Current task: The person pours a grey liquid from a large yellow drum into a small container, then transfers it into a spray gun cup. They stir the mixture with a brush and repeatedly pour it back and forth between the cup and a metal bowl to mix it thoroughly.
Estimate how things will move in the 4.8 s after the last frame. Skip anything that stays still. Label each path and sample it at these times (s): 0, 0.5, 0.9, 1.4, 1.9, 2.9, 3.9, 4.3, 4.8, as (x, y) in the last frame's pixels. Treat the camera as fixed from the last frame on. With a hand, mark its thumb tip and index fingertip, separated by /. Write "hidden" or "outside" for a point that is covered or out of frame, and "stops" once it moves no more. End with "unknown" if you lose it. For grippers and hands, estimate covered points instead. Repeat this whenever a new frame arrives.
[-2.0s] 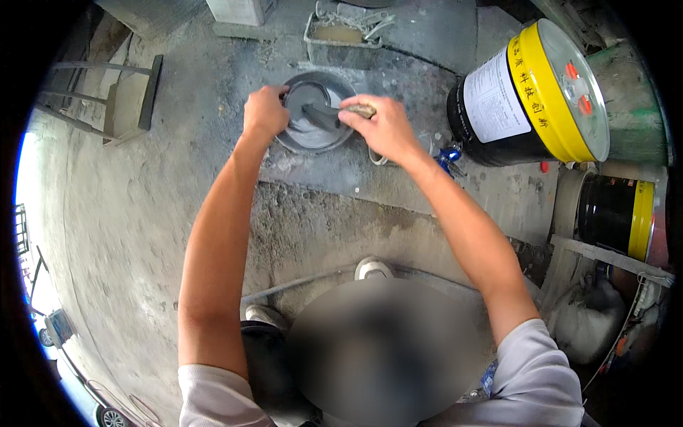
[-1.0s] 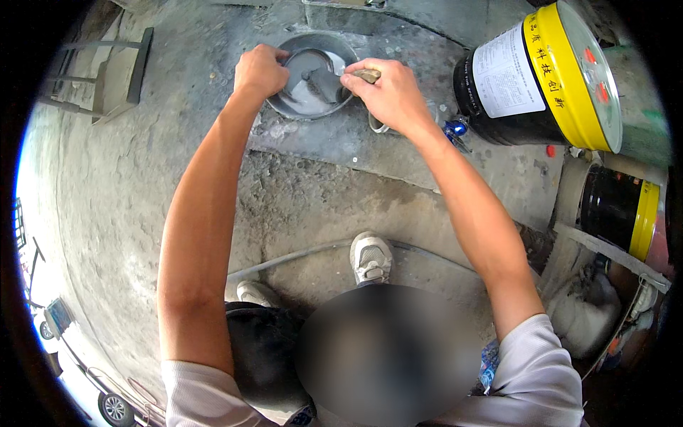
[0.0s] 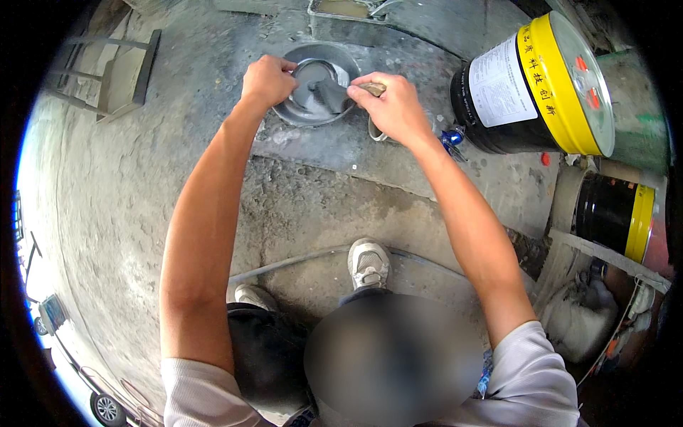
paint brush with wooden handle: (345, 93) (361, 68) (373, 60) (313, 94) (314, 111) (314, 111) (322, 77) (308, 34) (342, 55)
round grey spray cup lid: (314, 81) (307, 75) (312, 54) (252, 61) (271, 116) (237, 133) stops
blue spray gun with grey cup: (450, 139) (450, 139) (450, 139) (450, 139) (426, 129) (367, 111) (222, 125) (241, 106) (225, 109)
left hand: (290, 83)/(294, 69) (287, 76)/(290, 59) (292, 73)/(305, 49) (229, 78)/(221, 71) (252, 137)/(245, 133) (337, 163)/(334, 149) (206, 159)/(190, 171) (208, 141)/(189, 141) (198, 147)/(180, 156)
right hand: (353, 90)/(359, 84) (373, 68)/(377, 70) (379, 66)/(381, 68) (344, 105)/(341, 94) (419, 134)/(417, 108) (353, 172)/(369, 139) (326, 74)/(332, 73) (333, 8)/(329, 19) (346, 46)/(349, 52)

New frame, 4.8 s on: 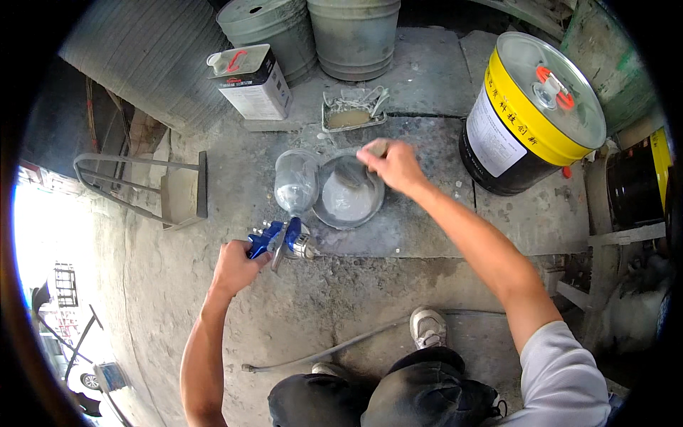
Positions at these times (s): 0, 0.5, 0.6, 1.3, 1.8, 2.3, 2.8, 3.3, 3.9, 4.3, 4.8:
paint brush with wooden handle: (357, 167) (324, 187) (341, 173) (361, 190) (357, 180) (369, 193) (361, 182) (355, 196) (361, 178) (357, 192) (336, 155)
blue spray gun with grey cup: (284, 232) (283, 217) (280, 215) (287, 205) (290, 202) (288, 201) (292, 199) (289, 197) (294, 205) (286, 224) (284, 248)
left hand: (267, 256)/(254, 264) (264, 247)/(258, 264) (263, 248)/(257, 265) (283, 227)/(277, 247) (288, 224)/(279, 241) (286, 224)/(279, 241) (295, 220)/(288, 238) (292, 216)/(289, 234) (293, 230)/(287, 247) (273, 249)/(267, 262) (262, 273)/(250, 279)
right hand: (359, 158)/(364, 160) (344, 189)/(341, 182) (348, 183)/(345, 176) (366, 185)/(369, 186) (380, 165)/(376, 174) (375, 181)/(379, 185) (377, 178)/(373, 185) (373, 191)/(370, 197) (378, 158)/(377, 167) (356, 199)/(361, 196) (342, 135)/(344, 140)

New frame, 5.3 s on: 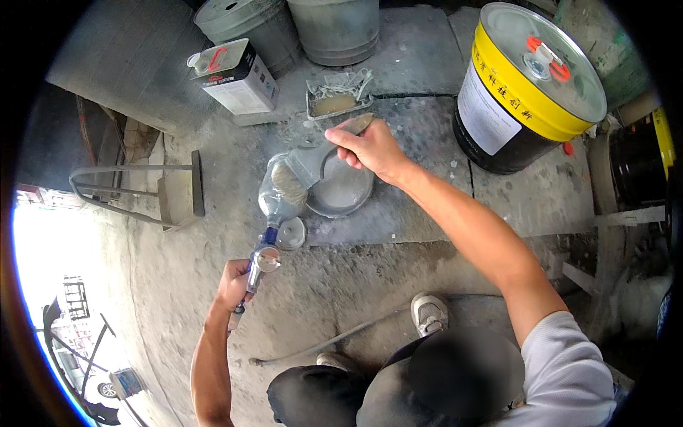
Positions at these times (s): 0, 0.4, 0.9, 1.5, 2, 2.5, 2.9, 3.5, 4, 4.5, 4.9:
paint brush with wooden handle: (315, 158) (346, 169) (302, 145) (333, 135) (336, 168) (321, 151) (355, 170) (340, 201) (317, 150) (312, 136) (312, 134)
blue spray gun with grey cup: (266, 244) (267, 249) (275, 242) (269, 248) (259, 244) (252, 231) (246, 219) (257, 228) (269, 227) stops
left hand: (259, 272)/(258, 282) (251, 273)/(241, 281) (250, 263)/(238, 261) (244, 265)/(230, 265) (245, 275)/(249, 284) (256, 262)/(265, 281) (250, 259)/(270, 263) (261, 244)/(267, 246) (280, 257)/(278, 259) (275, 267)/(265, 264) (273, 272)/(263, 261)
right hand: (331, 132)/(333, 140) (336, 167)/(348, 166) (288, 122)/(309, 130) (330, 113)/(343, 127) (341, 157)/(343, 161) (339, 131)/(341, 142) (352, 166)/(358, 168) (341, 204)/(344, 195) (324, 135)/(327, 140) (304, 117)/(320, 133) (314, 104)/(332, 123)

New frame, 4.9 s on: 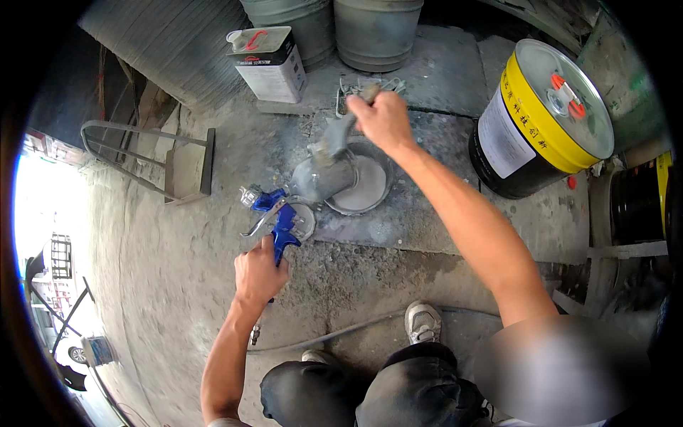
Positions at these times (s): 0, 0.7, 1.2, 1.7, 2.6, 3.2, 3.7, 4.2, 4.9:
paint brush with wooden handle: (341, 128) (374, 127) (339, 129) (309, 154) (290, 160) (330, 164) (367, 177) (342, 155) (373, 167)
blue spray gun with grey cup: (281, 208) (276, 192) (316, 190) (318, 186) (315, 184) (298, 184) (258, 167) (297, 173) (285, 176)
left hand: (278, 258)/(270, 246) (279, 238)/(272, 226) (307, 237)/(306, 221) (311, 237)/(307, 224) (305, 226)/(298, 218) (298, 222)/(287, 212) (261, 195)/(264, 198) (295, 190)/(303, 203) (273, 196)/(287, 212)
right hand: (349, 100)/(361, 121) (392, 107)/(389, 122) (352, 105)/(354, 125) (320, 147)/(319, 144) (297, 157)/(297, 146) (344, 157)/(345, 154) (366, 169)/(375, 170) (362, 136)/(361, 147) (373, 167)/(378, 170)

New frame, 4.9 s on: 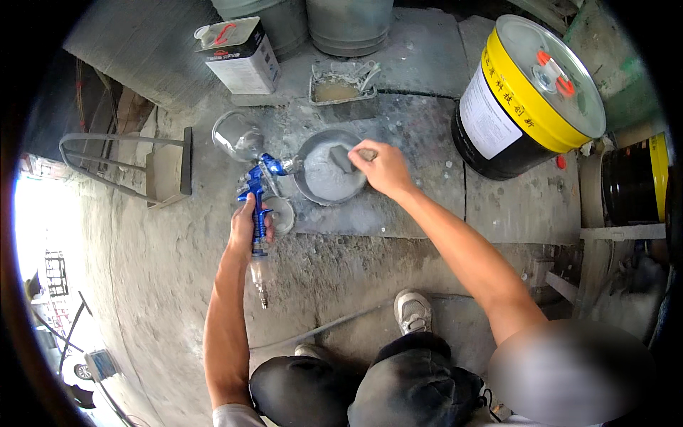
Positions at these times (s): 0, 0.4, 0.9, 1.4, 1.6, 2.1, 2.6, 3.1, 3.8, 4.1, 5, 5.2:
paint brush with wooden handle: (350, 157) (334, 153) (334, 169) (328, 113) (314, 123) (353, 139) (349, 165) (321, 148) (330, 172) (347, 152) (325, 177) (334, 174)
blue spray gun with grey cup: (260, 172) (263, 185) (256, 213) (265, 229) (265, 230) (256, 229) (240, 228) (254, 231) (239, 223) (238, 229) (251, 220) (248, 216)
left hand: (249, 193)/(265, 209) (247, 206)/(259, 224) (241, 235)/(242, 252) (244, 248)/(239, 268) (245, 249)/(244, 271) (237, 254)/(236, 264) (226, 256)/(220, 248) (236, 254)/(232, 247) (221, 246)/(218, 236) (220, 251)/(215, 240) (234, 243)/(231, 234) (229, 239)/(227, 226)
right hand: (350, 156)/(355, 159) (349, 131)/(346, 142) (333, 167)/(341, 162) (332, 92)/(333, 106) (337, 107)/(335, 120) (366, 121)/(366, 135) (349, 164)/(354, 162) (341, 136)/(340, 147) (355, 172)/(342, 167) (355, 162)/(350, 155) (318, 184)/(314, 180) (338, 173)/(330, 171)

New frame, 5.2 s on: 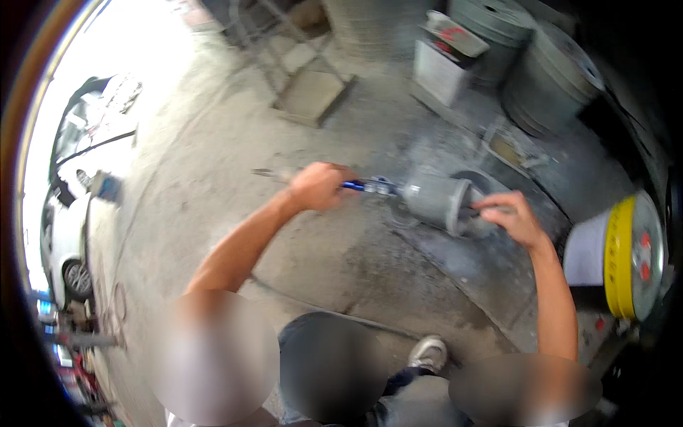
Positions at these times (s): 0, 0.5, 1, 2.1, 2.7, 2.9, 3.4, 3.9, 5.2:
paint brush with wooden handle: (478, 211) (518, 217) (482, 218) (629, 74) (612, 51) (602, 52) (614, 75) (507, 225) (495, 215)
round metal bowl: (477, 201) (477, 201) (463, 203) (613, 69) (599, 43) (589, 39) (597, 50) (488, 208) (471, 205)
blue spray gun with grey cup: (379, 187) (411, 138) (345, 175) (268, 247) (266, 256) (271, 250) (275, 258) (295, 260) (380, 299)
left hand: (349, 192)/(353, 180) (375, 154)/(382, 136) (324, 202)/(314, 198) (257, 277)/(256, 290) (258, 289)/(256, 299) (262, 282)/(260, 292) (268, 279)/(265, 284) (293, 275)/(287, 275) (364, 311)/(361, 304)
right hand: (484, 213)/(475, 206) (530, 212)/(523, 215) (491, 217)/(491, 218) (632, 72)/(637, 86) (608, 50)/(618, 46) (600, 52)/(602, 33) (622, 73)/(620, 78) (519, 223)/(515, 224) (651, 243)/(644, 256)

